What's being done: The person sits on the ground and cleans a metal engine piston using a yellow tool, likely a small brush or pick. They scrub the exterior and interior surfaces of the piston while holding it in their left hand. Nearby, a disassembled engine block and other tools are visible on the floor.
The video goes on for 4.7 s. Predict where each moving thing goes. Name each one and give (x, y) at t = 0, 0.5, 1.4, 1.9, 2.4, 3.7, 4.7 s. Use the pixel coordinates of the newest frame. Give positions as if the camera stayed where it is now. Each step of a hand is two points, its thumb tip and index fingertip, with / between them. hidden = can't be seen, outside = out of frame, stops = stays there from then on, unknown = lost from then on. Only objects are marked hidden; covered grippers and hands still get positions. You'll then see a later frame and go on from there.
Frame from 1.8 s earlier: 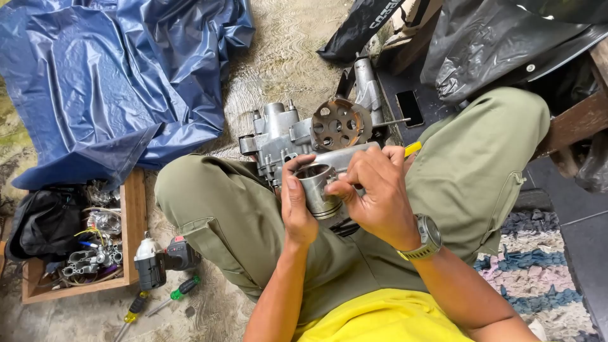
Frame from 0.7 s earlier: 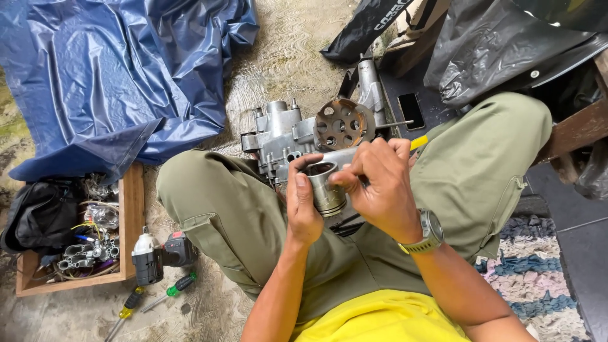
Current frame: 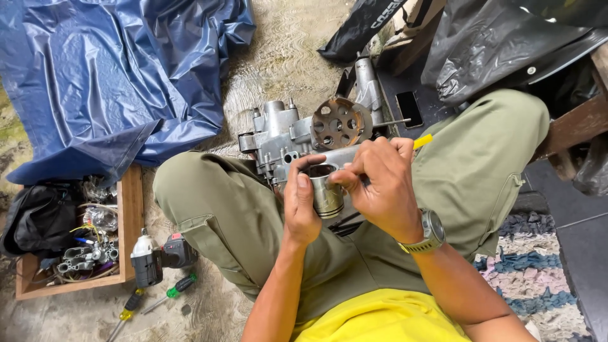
silver metal piston: (324, 190) (321, 189) (316, 184) (315, 180) (323, 183) (317, 178) (315, 179)
thin yellow-handled cleaning tool: (413, 145) (406, 152) (380, 186) (367, 202) (382, 190) (365, 208) (368, 203)
left hand: (298, 176)/(322, 157) (294, 177)/(322, 158) (278, 177)/(308, 154) (280, 177)/(304, 147) (303, 180)/(320, 146) (294, 176)/(318, 144) (291, 180)/(310, 146)
right hand: (327, 178)/(356, 179) (322, 187)/(352, 188) (380, 163)/(376, 179) (355, 204)/(352, 195) (360, 191)/(357, 193) (334, 204)/(343, 216) (343, 195)/(348, 209)

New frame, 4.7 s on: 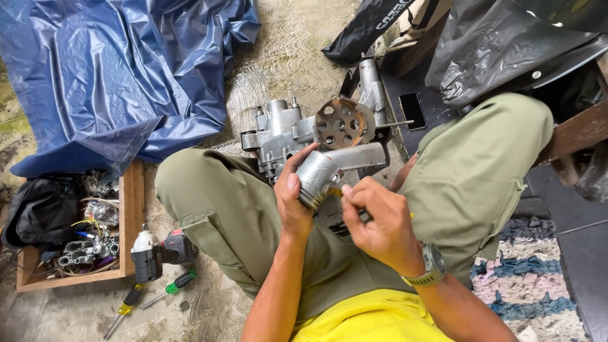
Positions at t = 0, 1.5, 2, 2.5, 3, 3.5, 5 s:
silver metal piston: (316, 178) (316, 179) (316, 178) (322, 180) (326, 180) (321, 174) (330, 178)
thin yellow-handled cleaning tool: (369, 202) (354, 188) (364, 206) (373, 197) (378, 190) (367, 195) (386, 194)
left hand: (292, 177)/(311, 144) (300, 183)/(315, 145) (298, 182)/(316, 142) (309, 182)/(320, 145) (308, 176)/(325, 144) (300, 168)/(317, 140) (307, 174)/(325, 142)
right hand: (344, 194)/(348, 208) (350, 190)/(350, 198) (329, 207)/(337, 210) (346, 193)/(347, 192) (349, 189)/(345, 182) (337, 193)/(333, 195) (356, 193)/(349, 193)

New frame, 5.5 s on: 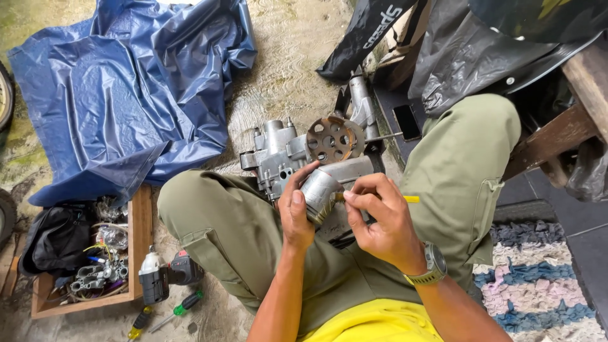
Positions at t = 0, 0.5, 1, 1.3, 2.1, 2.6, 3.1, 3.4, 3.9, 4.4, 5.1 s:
thin yellow-handled cleaning tool: (376, 198) (379, 197) (374, 202) (369, 205) (371, 206) (360, 216) (369, 206) (369, 206) (361, 213) (371, 206) (363, 213)
left hand: (298, 194)/(315, 164) (294, 197)/(317, 164) (295, 197)/(318, 165) (293, 196)/(317, 164) (286, 195)/(310, 164) (287, 199)/(310, 164) (291, 200)/(314, 165) (286, 197)/(310, 165) (287, 197)/(310, 163) (300, 199)/(315, 165) (295, 201)/(318, 165)
right hand: (349, 201)/(342, 199) (347, 206)/(341, 209) (342, 210)/(338, 216) (340, 212)/(333, 212) (345, 205)/(341, 208) (333, 220)/(329, 226) (342, 205)/(339, 214) (344, 203)/(340, 211) (331, 217)/(333, 225) (347, 204)/(341, 204) (335, 216)/(329, 218)

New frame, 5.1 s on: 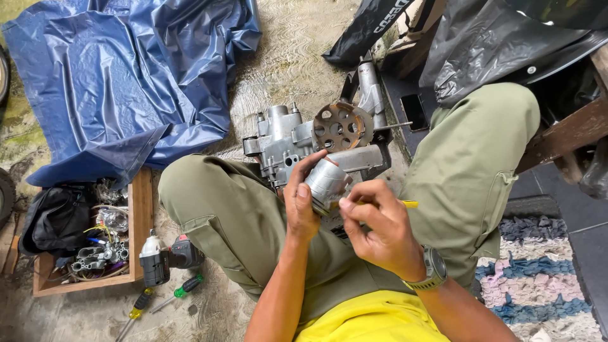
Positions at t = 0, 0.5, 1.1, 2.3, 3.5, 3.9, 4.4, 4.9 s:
thin yellow-handled cleaning tool: (374, 204) (385, 197) (388, 196) (378, 203) (333, 204) (343, 194) (345, 194) (353, 181)
right hand: (344, 206)/(339, 209) (359, 192)/(354, 193) (359, 193)/(355, 196) (348, 205)/(341, 204) (344, 213)/(338, 216) (353, 203)/(346, 208) (352, 205)/(350, 213) (362, 189)/(359, 198)

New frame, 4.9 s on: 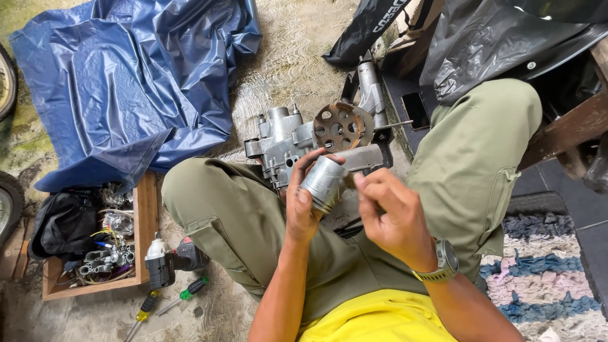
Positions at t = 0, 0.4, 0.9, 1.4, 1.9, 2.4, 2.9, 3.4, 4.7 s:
thin yellow-handled cleaning tool: (351, 180) (352, 184) (333, 201) (346, 190) (333, 196) (327, 203) (331, 203) (339, 189) (341, 190)
left hand: (303, 195)/(321, 149) (305, 195)/(322, 149) (291, 192)/(320, 148) (292, 195)/(323, 148) (285, 204)/(321, 150) (287, 205)/(322, 148) (284, 209)/(323, 156) (277, 197)/(318, 147) (287, 201)/(312, 147)
right hand: (360, 187)/(357, 196) (358, 193)/(356, 199) (343, 210)/(342, 216) (353, 198)/(353, 207) (346, 207)/(334, 206) (341, 212)/(332, 214) (341, 213)/(333, 213) (350, 199)/(343, 199) (350, 199)/(345, 203)

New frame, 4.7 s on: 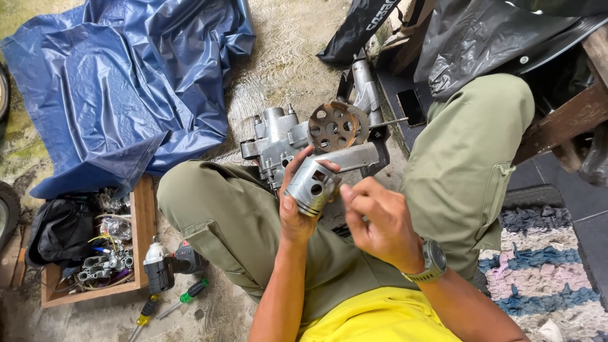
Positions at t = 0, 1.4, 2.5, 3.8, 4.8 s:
thin yellow-handled cleaning tool: (337, 190) (335, 195) (334, 198) (328, 199) (328, 199)
right hand: (347, 198)/(341, 203) (345, 205)/(336, 207) (343, 207)/(336, 207) (340, 210)/(328, 208) (341, 210)/(328, 205)

